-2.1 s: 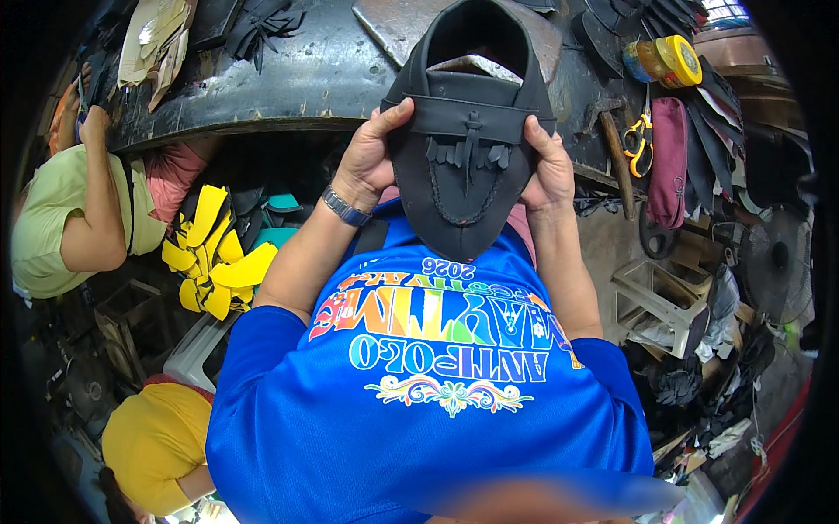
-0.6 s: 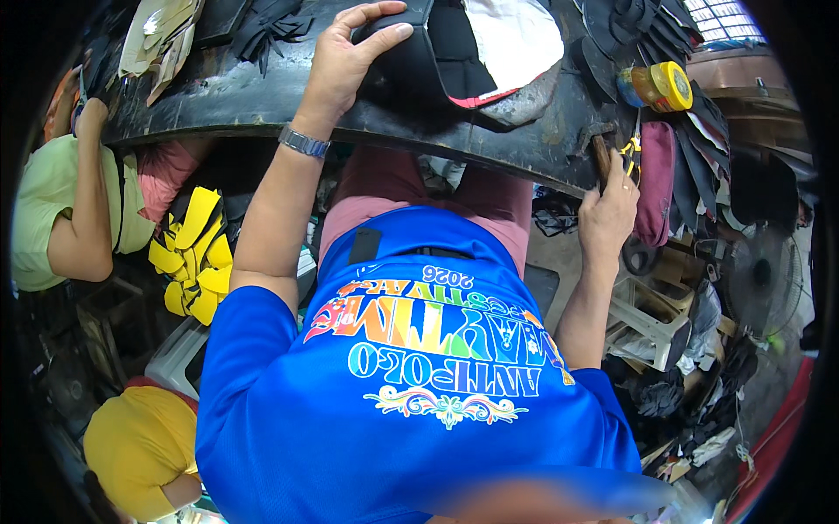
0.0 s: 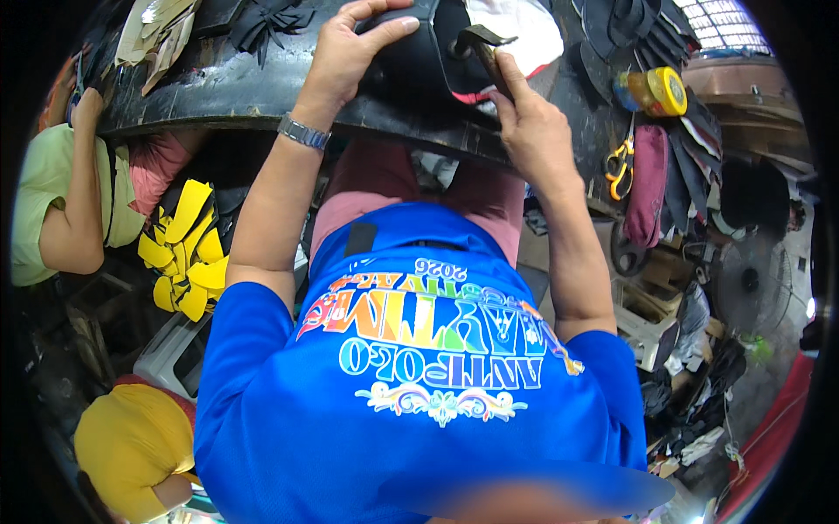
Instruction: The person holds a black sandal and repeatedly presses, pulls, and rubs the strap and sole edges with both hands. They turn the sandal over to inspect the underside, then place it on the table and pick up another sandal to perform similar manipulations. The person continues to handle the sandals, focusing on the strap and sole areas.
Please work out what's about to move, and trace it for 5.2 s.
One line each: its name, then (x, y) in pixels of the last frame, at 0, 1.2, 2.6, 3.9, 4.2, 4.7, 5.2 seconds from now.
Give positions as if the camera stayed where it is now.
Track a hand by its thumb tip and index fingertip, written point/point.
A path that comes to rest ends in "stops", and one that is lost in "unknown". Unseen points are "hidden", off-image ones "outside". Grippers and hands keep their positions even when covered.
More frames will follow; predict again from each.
black tasseled shoe upper: (452, 46) (443, 61) (471, 55) (436, 77) (441, 81) (446, 83) (436, 87)
wooden-handled hammer: (497, 68) (521, 57) (539, 94) (482, 71) (515, 63) (534, 98) (477, 83)
left hand: (408, 29)/(403, 7) (410, 32)/(405, 8) (415, 40)/(414, 14) (394, 7)/(401, 5) stops
right hand: (494, 88)/(498, 45) (508, 86)/(516, 47) (535, 124)/(546, 82) (487, 97)/(483, 49) (509, 99)/(519, 49) (533, 129)/(547, 81) (482, 115)/(476, 66)

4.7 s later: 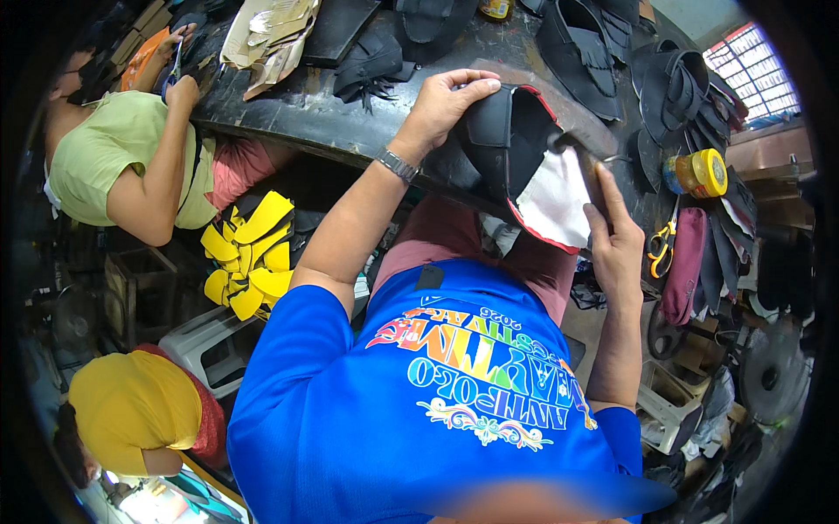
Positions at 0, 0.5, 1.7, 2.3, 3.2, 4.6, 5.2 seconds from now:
black tasseled shoe upper: (522, 157) (516, 160) (520, 163) (595, 153) (567, 202) (555, 222) (555, 231)
wooden-handled hammer: (593, 181) (547, 162) (575, 192) (599, 205) (629, 223) stops
left hand: (493, 86)/(496, 81) (488, 87)/(493, 81) (480, 78)/(489, 73) (521, 65)/(529, 54) (520, 165)/(535, 165) (508, 186)/(515, 185) (563, 206)/(563, 192)
right hand: (589, 208)/(605, 165) (548, 191)/(549, 146) (573, 226)/(584, 190) (591, 203)/(595, 180) (604, 218)/(598, 192) (593, 234)/(582, 210) (587, 231)/(578, 210)

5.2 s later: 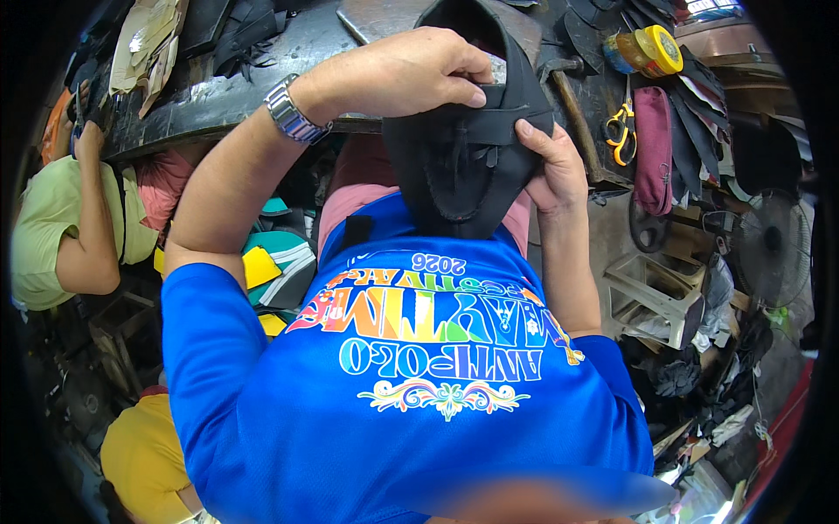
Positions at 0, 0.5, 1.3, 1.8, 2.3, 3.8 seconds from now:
black tasseled shoe upper: (469, 128) (458, 136) (527, 120) (699, 121) (687, 115) (699, 83)
left hand: (481, 100)/(479, 86) (506, 56)/(475, 101) (510, 121)/(533, 95) (549, 144)/(586, 133) (456, 161)/(476, 147) (428, 78)/(433, 68)
right hand: (522, 125)/(507, 104) (509, 125)/(504, 105) (551, 137)/(562, 99) (736, 160)/(743, 146) (720, 140)/(734, 136) (533, 48)/(533, 37)

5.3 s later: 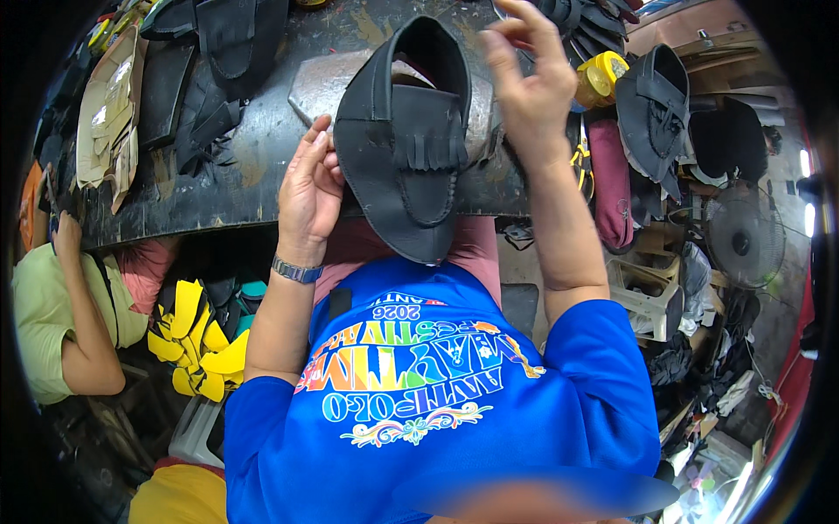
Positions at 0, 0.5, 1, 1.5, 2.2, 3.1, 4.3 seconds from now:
black fringed shoe upper: (406, 138) (442, 135) (445, 146) (447, 147) (442, 149) (437, 149) (435, 145)
left hand: (318, 136)/(325, 111) (376, 138)/(390, 124) (401, 148)/(415, 125) (410, 156)/(423, 132) (420, 170)/(424, 140) (414, 166)/(417, 143) (395, 142)/(398, 128)
right hand: (482, 46)/(501, 8) (549, 100)/(543, 57) (475, 157)/(472, 139) (466, 160)/(464, 148) (458, 160)/(458, 150) (444, 160)/(442, 149) (440, 163)/(426, 151)

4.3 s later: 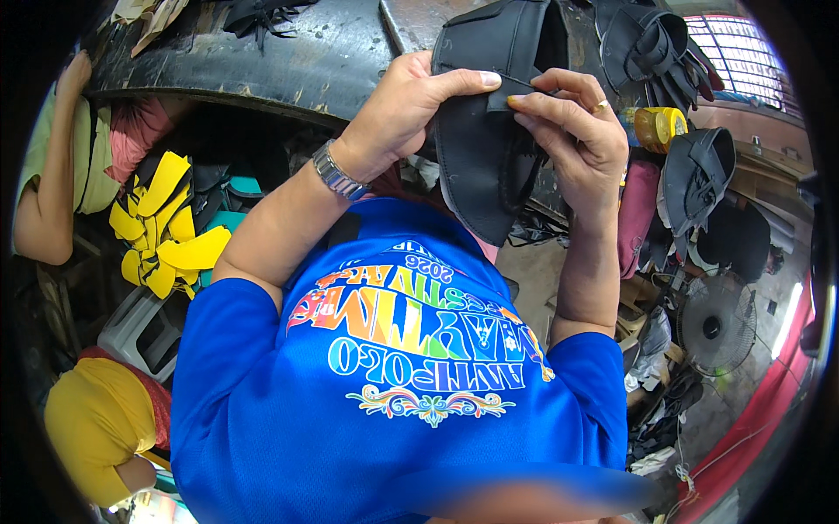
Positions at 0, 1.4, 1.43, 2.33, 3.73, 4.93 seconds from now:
black fringed shoe upper: (493, 111) (478, 112) (479, 111) (454, 119) (478, 139) (469, 125)
left hand: (488, 83)/(491, 74) (464, 80)/(478, 73) (465, 86)/(477, 76) (424, 105)/(425, 73) (468, 159)/(464, 143) (469, 152)/(450, 147)
right hand: (521, 123)/(518, 104) (509, 146)/(481, 109) (508, 148)/(483, 110) (518, 133)/(572, 81) (509, 154)/(532, 98) (497, 152)/(544, 93)

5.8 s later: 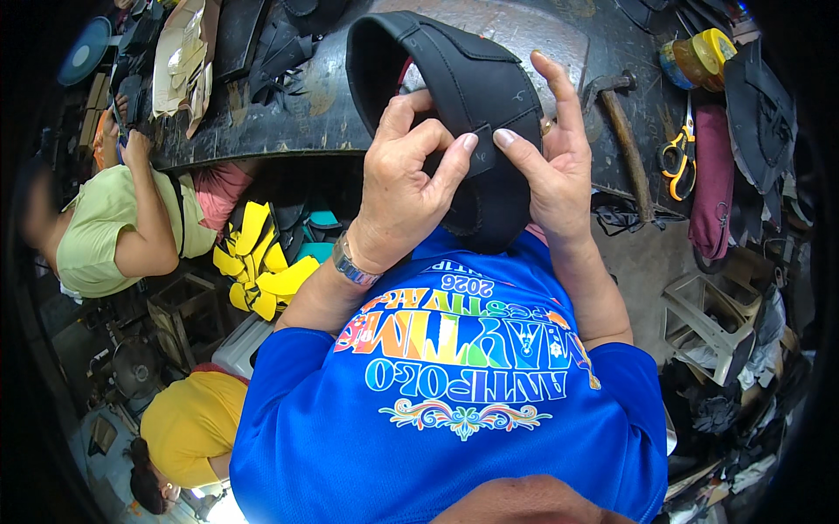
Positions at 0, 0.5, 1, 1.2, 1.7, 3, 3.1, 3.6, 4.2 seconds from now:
black fringed shoe upper: (461, 124) (456, 124) (454, 125) (440, 127) (425, 132) (428, 131) (428, 131) (431, 132) (449, 134)
left hand: (470, 146)/(452, 151) (466, 147)/(447, 154) (454, 135)/(434, 148) (437, 124)/(417, 141) (410, 111)/(386, 132) (436, 123)/(404, 87) (438, 125)/(420, 84) (440, 130)/(444, 99) (440, 136)/(425, 66)
right hand: (501, 137)/(532, 58) (491, 134)/(520, 52) (498, 119)/(498, 50) (492, 149)/(491, 61) (481, 147)/(486, 52) (451, 147)/(468, 41) (451, 150)/(475, 40) (456, 149)/(480, 49) (486, 126)/(475, 107)

